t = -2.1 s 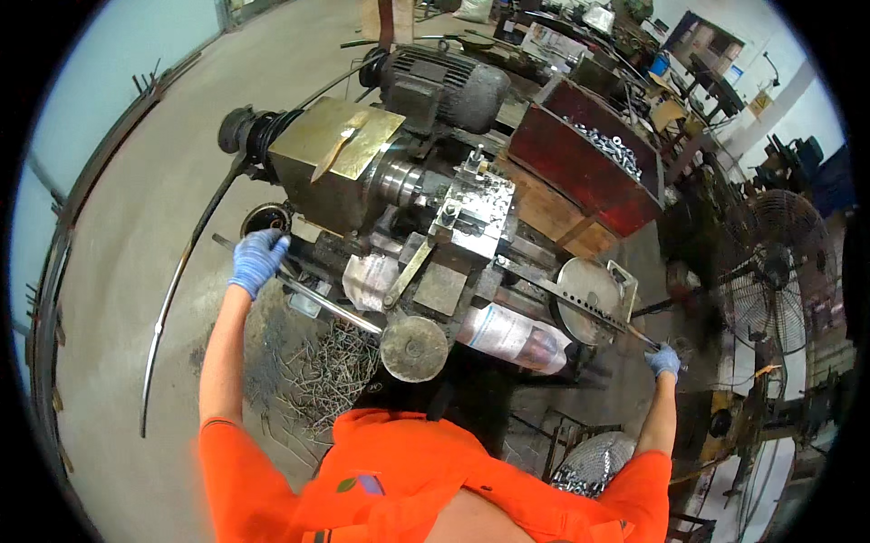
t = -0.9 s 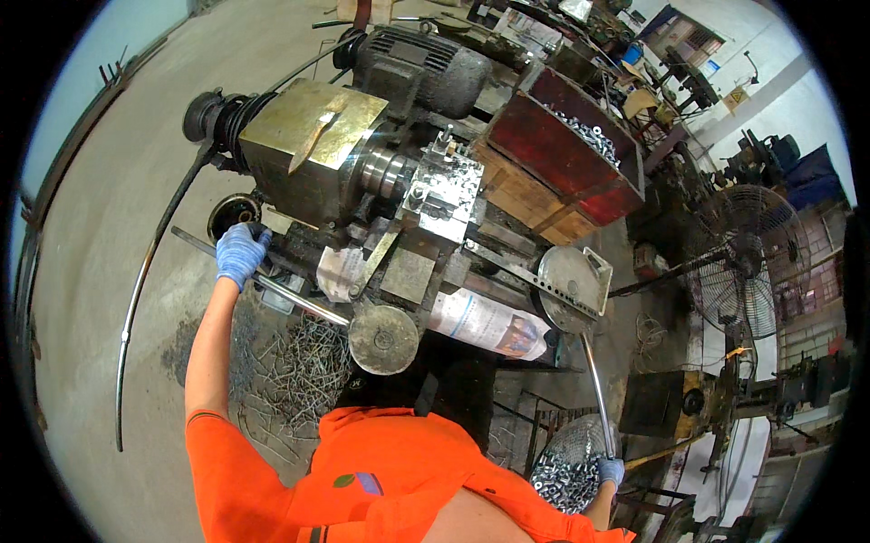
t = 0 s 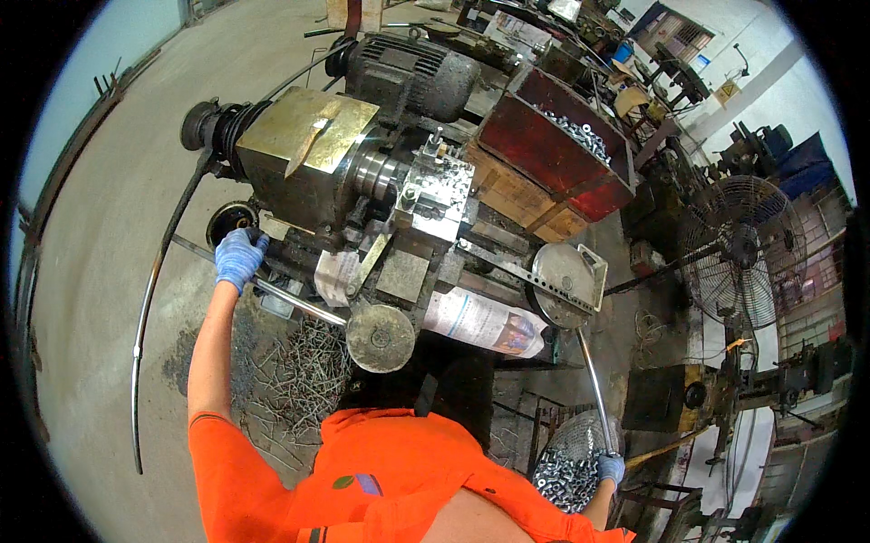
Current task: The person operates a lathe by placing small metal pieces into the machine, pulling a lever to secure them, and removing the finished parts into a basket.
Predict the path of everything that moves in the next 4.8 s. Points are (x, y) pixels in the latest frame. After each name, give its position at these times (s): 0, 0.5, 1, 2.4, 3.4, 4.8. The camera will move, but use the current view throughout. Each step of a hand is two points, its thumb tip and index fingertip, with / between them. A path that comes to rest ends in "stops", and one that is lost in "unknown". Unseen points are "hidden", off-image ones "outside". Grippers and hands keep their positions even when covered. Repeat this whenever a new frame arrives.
right hand: (600, 456)/(610, 457) (599, 458)/(608, 459) (597, 459)/(608, 461) (596, 461)/(606, 464) (591, 464)/(604, 469) (585, 418)/(602, 415)

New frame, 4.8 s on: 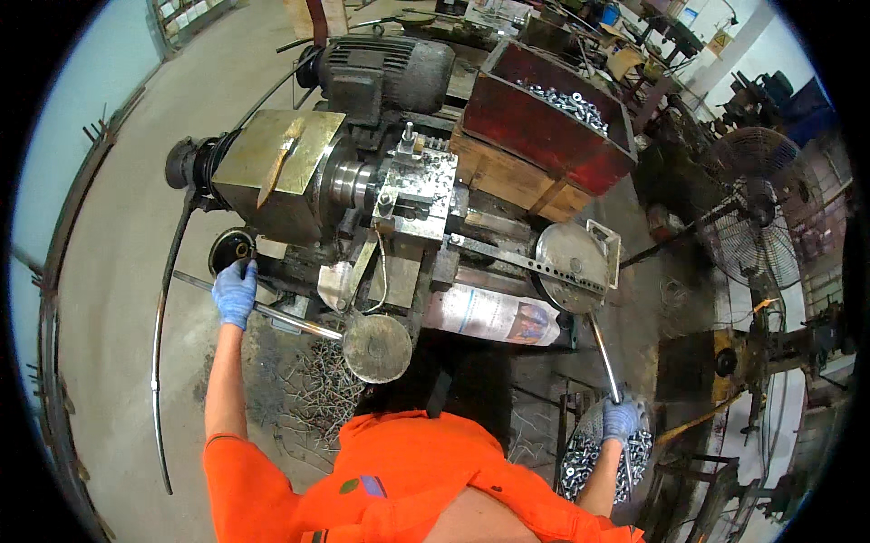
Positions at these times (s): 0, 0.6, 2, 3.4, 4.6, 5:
long bent steel clamping lever: (159, 323) (159, 323) (159, 323) (159, 323) (172, 314) (194, 330)
steel feed lever with round hub: (612, 380) (638, 287) (648, 290) stops
left hand: (254, 263)/(248, 264) (252, 263)/(249, 266) (210, 341)/(207, 337) (302, 292)/(303, 295) (164, 344)/(168, 358) (205, 357)/(201, 374)
right hand: (609, 402)/(627, 397) (633, 286)/(649, 275) (320, 411)/(317, 384) (491, 376)/(493, 365) (366, 206)/(380, 190) (354, 207)/(382, 194)

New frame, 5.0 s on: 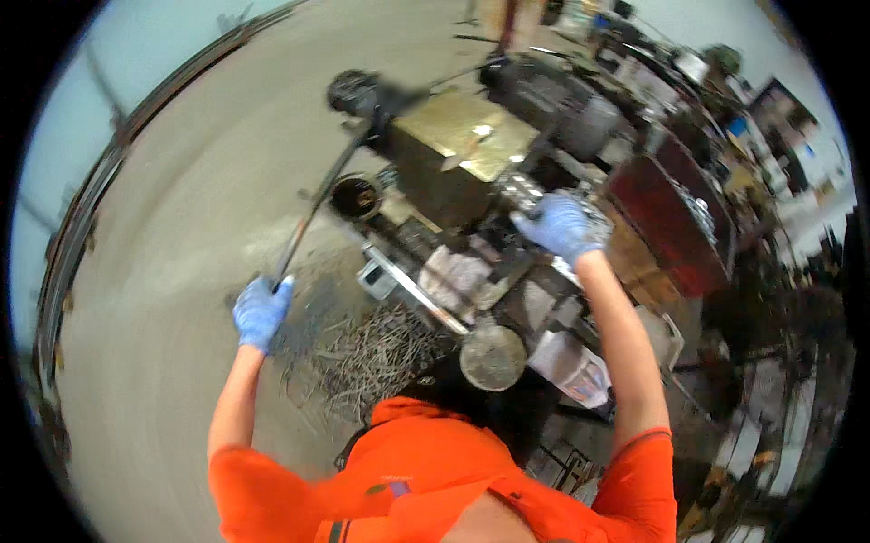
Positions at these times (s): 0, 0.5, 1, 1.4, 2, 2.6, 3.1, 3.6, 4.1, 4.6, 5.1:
long bent steel clamping lever: (292, 248) (301, 225) (301, 233) stops
wooden-handled brush: (466, 148) (466, 148) (466, 148) (454, 136) (450, 94) (534, 219) (489, 157) (472, 140) stops
small metal bushing: (536, 208) (626, 210) hidden hidden hidden hidden hidden hidden hidden hidden hidden
left hand: (290, 280)/(274, 293) (296, 260)/(279, 245) (462, 168)/(453, 139) (442, 154)/(441, 138) (462, 99)/(450, 94) (534, 228)/(532, 216) (492, 172)/(495, 154) (408, 159)/(395, 140) (409, 235)/(395, 232) (404, 232)/(381, 244) (559, 287)/(552, 280)
right hand: (516, 217)/(541, 217) (616, 214)/(628, 218) (597, 332)/(610, 319) (585, 394)/(595, 383) (591, 406)/(599, 399) (591, 416)/(598, 411) (594, 420)/(601, 416) (593, 431)/(594, 434) (598, 510)/(593, 521) (590, 505)/(589, 518) (612, 420)/(632, 403)

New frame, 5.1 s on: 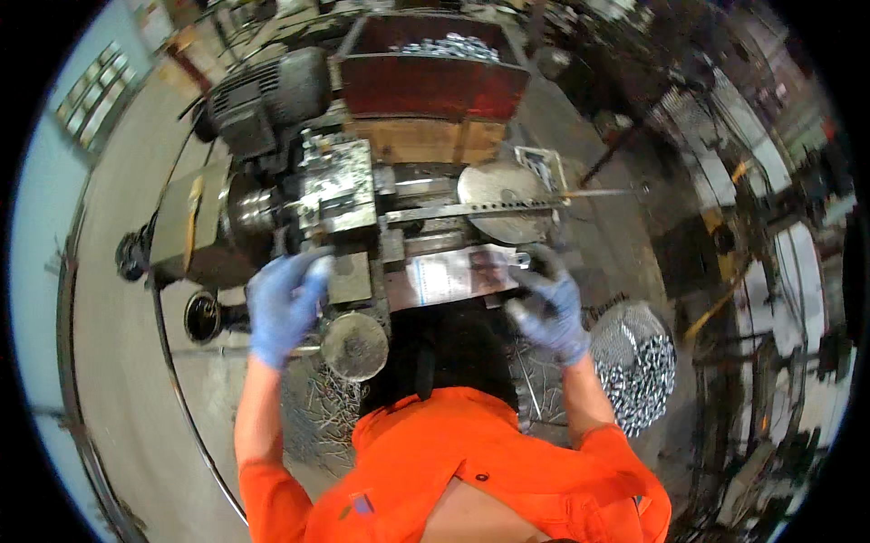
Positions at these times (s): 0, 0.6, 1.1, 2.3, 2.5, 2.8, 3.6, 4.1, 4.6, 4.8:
long bent steel clamping lever: (170, 369) (170, 369) (170, 369) (183, 405) (150, 400) (146, 403) (157, 411) stops
steel feed lever with round hub: (604, 193) (604, 193) (604, 193) (604, 193) (604, 193) (604, 194) (604, 197) (609, 205) (619, 275) (618, 279)
small metal bushing: (522, 261) (387, 268) (303, 205) (303, 196) (305, 188) (308, 188) (298, 201) (298, 201) hidden hidden
left hand: (321, 263)/(324, 257) (380, 272)/(382, 285) (193, 359)/(180, 350) (206, 445)/(205, 449) (164, 440)/(164, 440) (159, 405)/(157, 404) (254, 356)/(248, 354) (202, 327)/(199, 327) (221, 313)/(215, 317) (220, 314)/(213, 318)
right hand: (514, 305)/(518, 275) (383, 322)/(370, 299) (301, 247)/(309, 226) (281, 230)/(302, 204) (280, 224)/(301, 199) (293, 211)/(307, 196) (582, 199)/(590, 192) (601, 216)/(613, 202) (658, 334)/(666, 333) (657, 344)/(665, 342)

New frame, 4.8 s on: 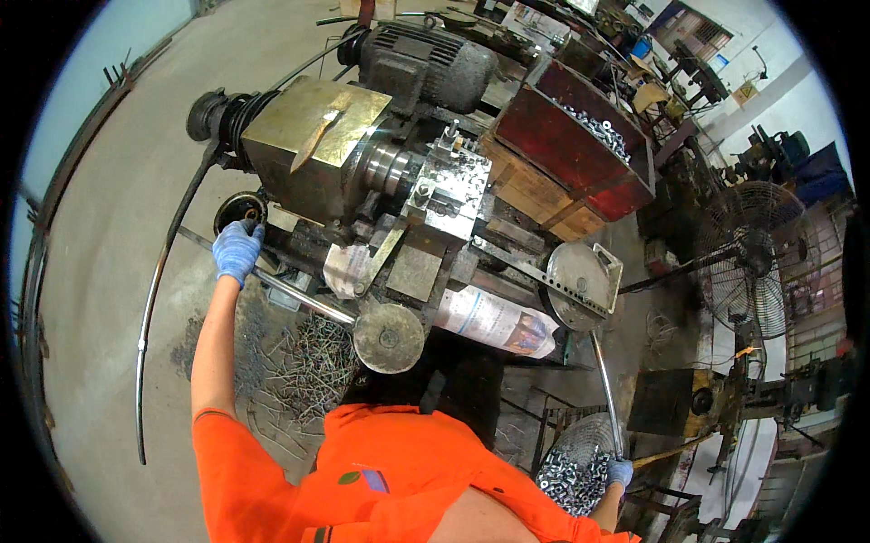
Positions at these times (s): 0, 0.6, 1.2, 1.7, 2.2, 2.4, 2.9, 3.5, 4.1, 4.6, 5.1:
right hand: (612, 460)/(618, 461) (612, 460)/(616, 464) (608, 461)/(615, 464) (605, 462)/(613, 465) (605, 462)/(612, 466) (601, 463)/(611, 466) (600, 461)/(613, 464) (601, 462)/(616, 463) (595, 467)/(609, 473) (593, 467)/(610, 472) (591, 472)/(600, 478)

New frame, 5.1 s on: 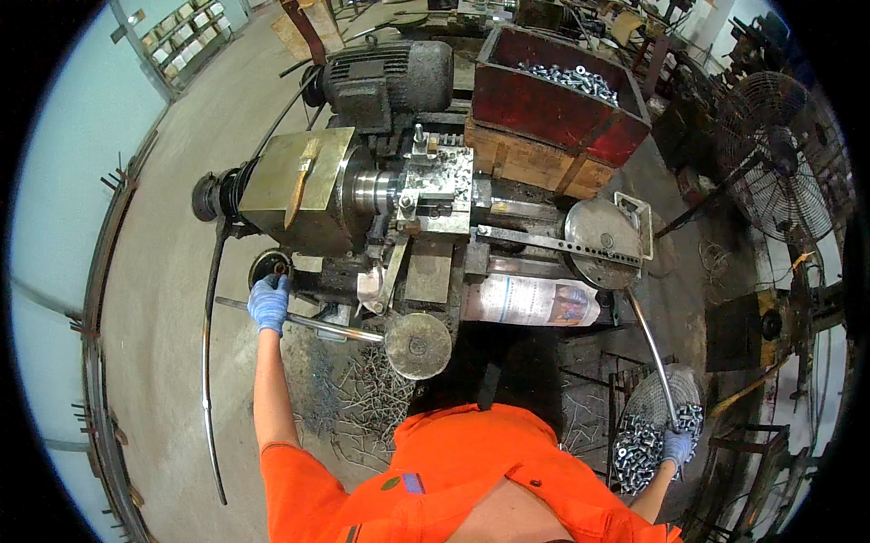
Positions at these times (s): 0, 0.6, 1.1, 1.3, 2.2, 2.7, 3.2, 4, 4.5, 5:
long bent steel clamping lever: (207, 339) (207, 339) (207, 339) (207, 339) (207, 339) (207, 339) (207, 339) (222, 328) (233, 314) (231, 308)
steel feed lever with round hub: (655, 354) (653, 353) (651, 351) (654, 340) (683, 252) stops
left hand: (284, 278)/(276, 277) (284, 278)/(276, 278) (284, 279)/(277, 280) (281, 280)/(273, 281) (280, 323)/(276, 322) (343, 330)/(336, 333) (329, 329)/(320, 327) (233, 355)/(230, 368) (249, 332)/(248, 334) (246, 322)/(247, 325)
right hand: (669, 430)/(680, 435) (667, 434)/(679, 434) (655, 392)/(677, 386) (659, 364)/(675, 357) (640, 305)/(656, 299) (614, 332)/(623, 331) (593, 269)/(603, 262) (376, 219)/(398, 203) (383, 206)/(413, 197) (498, 161)/(508, 133)

